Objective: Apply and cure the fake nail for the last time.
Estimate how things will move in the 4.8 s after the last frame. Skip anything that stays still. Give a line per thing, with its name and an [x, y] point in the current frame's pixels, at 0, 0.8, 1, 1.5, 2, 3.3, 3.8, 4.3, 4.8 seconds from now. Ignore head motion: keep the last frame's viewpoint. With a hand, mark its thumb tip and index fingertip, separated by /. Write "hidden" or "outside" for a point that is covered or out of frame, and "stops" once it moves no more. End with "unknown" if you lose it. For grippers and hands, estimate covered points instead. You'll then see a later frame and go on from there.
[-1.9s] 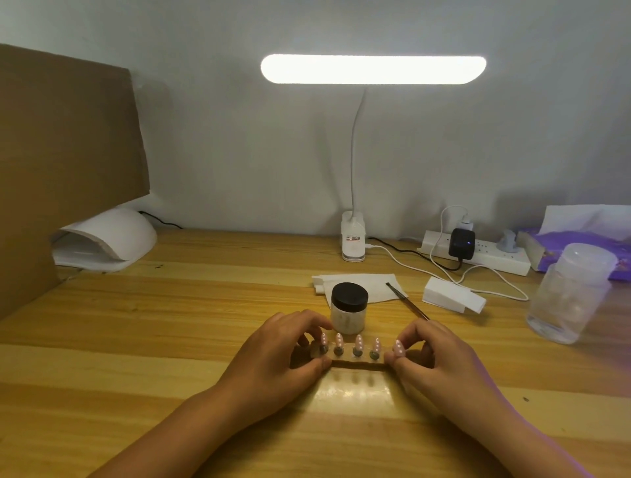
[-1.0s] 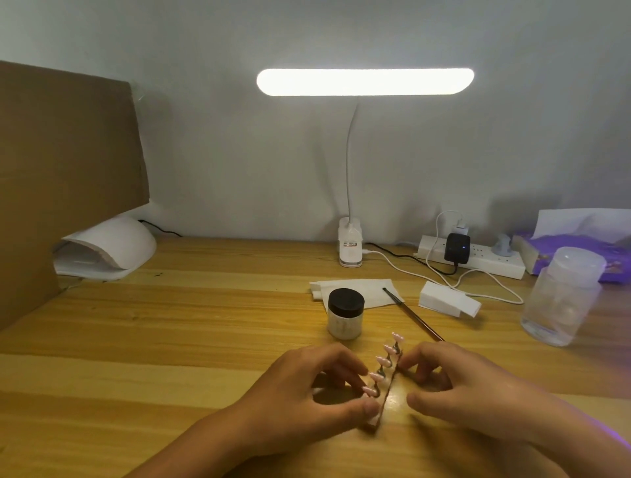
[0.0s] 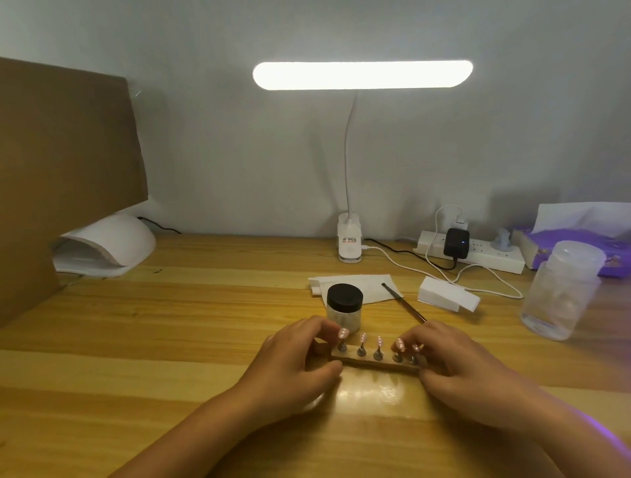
wooden stand with pink fake nails: [379, 358] [379, 348] [384, 343] [380, 342] [378, 337] [386, 338] stops
small translucent gel jar: [344, 318] [344, 318] [344, 318] [344, 312] [318, 292] [396, 329] [385, 304] [370, 290] [362, 295]
black jar lid: [344, 296] [344, 296] [344, 296] [345, 291] [319, 271] [430, 315] [464, 296] [471, 332] [472, 333]
brown-handled nail brush: [414, 311] [414, 311] [414, 311] [414, 311] [414, 311] [414, 311] [414, 311] [414, 311] [432, 291]
left hand: [345, 362]/[348, 331] [327, 329]/[320, 309] [344, 334]/[333, 301] [349, 321]/[336, 288] [333, 294]/[310, 273] [421, 356]/[403, 297] [403, 333]/[371, 281] [395, 316]/[352, 269] [389, 320]/[353, 275]
right hand: [414, 365]/[387, 346] [402, 355]/[401, 302] [407, 351]/[412, 295] [402, 349]/[409, 295] [401, 342]/[410, 298] [402, 323]/[410, 296] [438, 316]/[473, 282] [445, 326]/[445, 311] [456, 297]/[455, 300]

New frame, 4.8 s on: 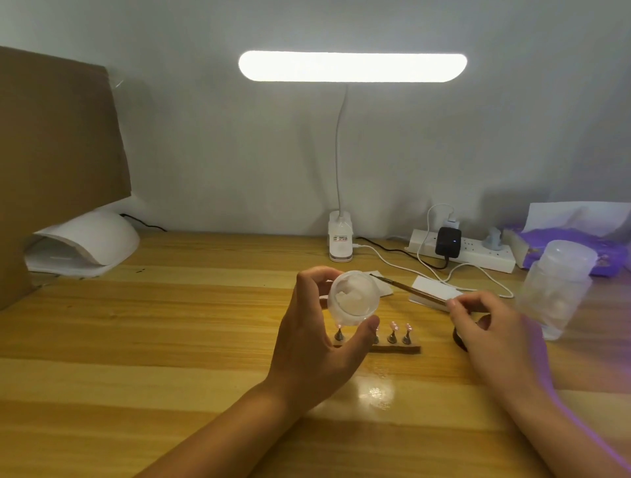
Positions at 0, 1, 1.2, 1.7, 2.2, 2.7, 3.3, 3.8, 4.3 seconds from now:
small translucent gel jar: [353, 298] [362, 304] [366, 307] [372, 314] [373, 315] [372, 315] [361, 303] [356, 299] [293, 291]
brown-handled nail brush: [426, 295] hidden hidden [447, 321] hidden hidden hidden hidden [437, 335]
left hand: [381, 323]/[344, 276] [391, 328]/[351, 278] [394, 333]/[356, 279] [400, 343]/[361, 285] [401, 343]/[362, 284] [397, 343]/[361, 286] [385, 325]/[354, 280] [379, 321]/[348, 276] [313, 299]/[284, 273]
right hand: [450, 299]/[448, 301] [523, 242]/[506, 263] [477, 276]/[470, 285] [418, 313]/[419, 303] [427, 301]/[427, 298] [423, 308]/[425, 304] [444, 302]/[429, 295] [426, 292]/[407, 287] [400, 319]/[410, 327]

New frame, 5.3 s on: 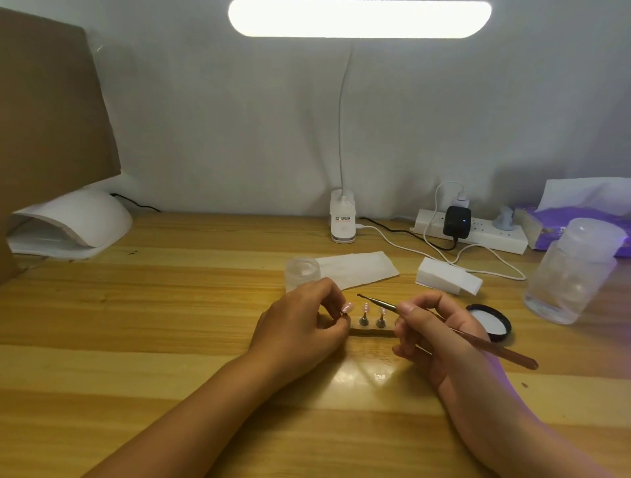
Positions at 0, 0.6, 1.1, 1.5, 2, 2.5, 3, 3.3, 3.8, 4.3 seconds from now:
brown-handled nail brush: [448, 330] [438, 340] [432, 347] [441, 346] [438, 335] [433, 342] [435, 338] [437, 335] [430, 343] [437, 351]
right hand: [401, 315]/[398, 312] [385, 312]/[389, 318] [376, 321]/[384, 321] [384, 324]/[391, 324] [389, 309]/[392, 317] [382, 320]/[389, 323] [382, 313]/[384, 309] [403, 295]/[385, 303] [377, 319]/[376, 315] [376, 332]/[376, 328]

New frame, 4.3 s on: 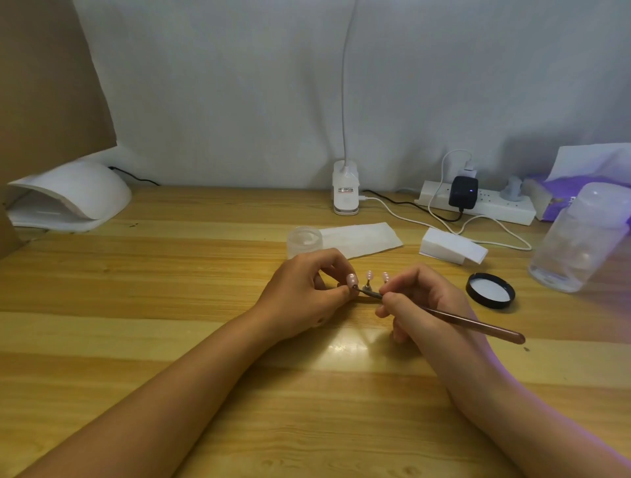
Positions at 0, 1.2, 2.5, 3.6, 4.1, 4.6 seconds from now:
brown-handled nail brush: [441, 314] [445, 305] [437, 305] [448, 299] [440, 299] [435, 301]
right hand: [379, 297]/[379, 292] [391, 278]/[395, 281] [388, 290]/[395, 286] [398, 279]/[402, 280] [394, 275]/[399, 281] [389, 281]/[394, 278]

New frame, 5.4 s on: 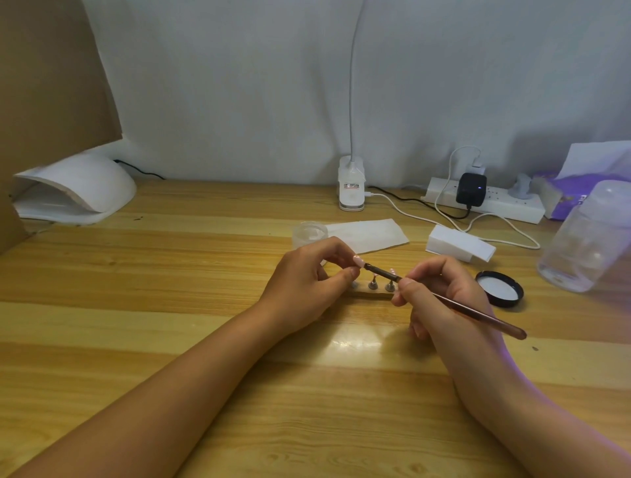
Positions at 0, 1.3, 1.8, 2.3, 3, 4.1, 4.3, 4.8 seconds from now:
small translucent gel jar: [310, 236] hidden [309, 242] [331, 235] [361, 259] [361, 257] [347, 245] [314, 244]
brown-handled nail brush: [445, 300] [451, 296] [445, 299] [411, 318] [412, 308] [416, 307] [422, 308] [436, 313]
left hand: [355, 269]/[362, 265] [338, 252]/[327, 233] [327, 252]/[292, 216] [348, 256]/[315, 213] [376, 280]/[352, 227] [377, 280]/[349, 227] [367, 267]/[332, 223] [336, 250]/[300, 219]
right hand: [397, 278]/[403, 274] [405, 271]/[406, 274] [401, 275]/[404, 277] [382, 302]/[376, 273] [380, 292]/[373, 273] [386, 292]/[379, 278] [393, 289]/[387, 268] [400, 288]/[393, 266]

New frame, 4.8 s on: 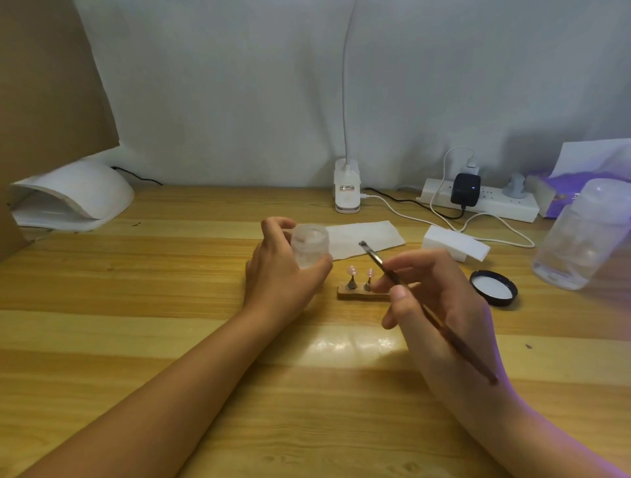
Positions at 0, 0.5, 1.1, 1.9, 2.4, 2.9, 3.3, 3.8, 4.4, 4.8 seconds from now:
brown-handled nail brush: [428, 312] [427, 301] [429, 304] [425, 302] [426, 305] [428, 304] [446, 301] [443, 300] [453, 297] [464, 298]
left hand: [332, 252]/[295, 222] [331, 254]/[316, 221] [321, 259]/[316, 228] [353, 282]/[352, 276] [355, 283]/[354, 277] [355, 284]/[354, 278] [354, 282]/[354, 277] [357, 287]/[349, 280] [369, 284]/[366, 269] [369, 286]/[368, 277]
right hand: [393, 288]/[386, 267] [389, 275]/[390, 276] [386, 282]/[387, 282] [383, 279]/[385, 276] [379, 283]/[382, 276] [380, 283]/[383, 278] [395, 277]/[397, 274] [395, 275]/[393, 269] [405, 270]/[399, 269] [416, 270]/[402, 272]

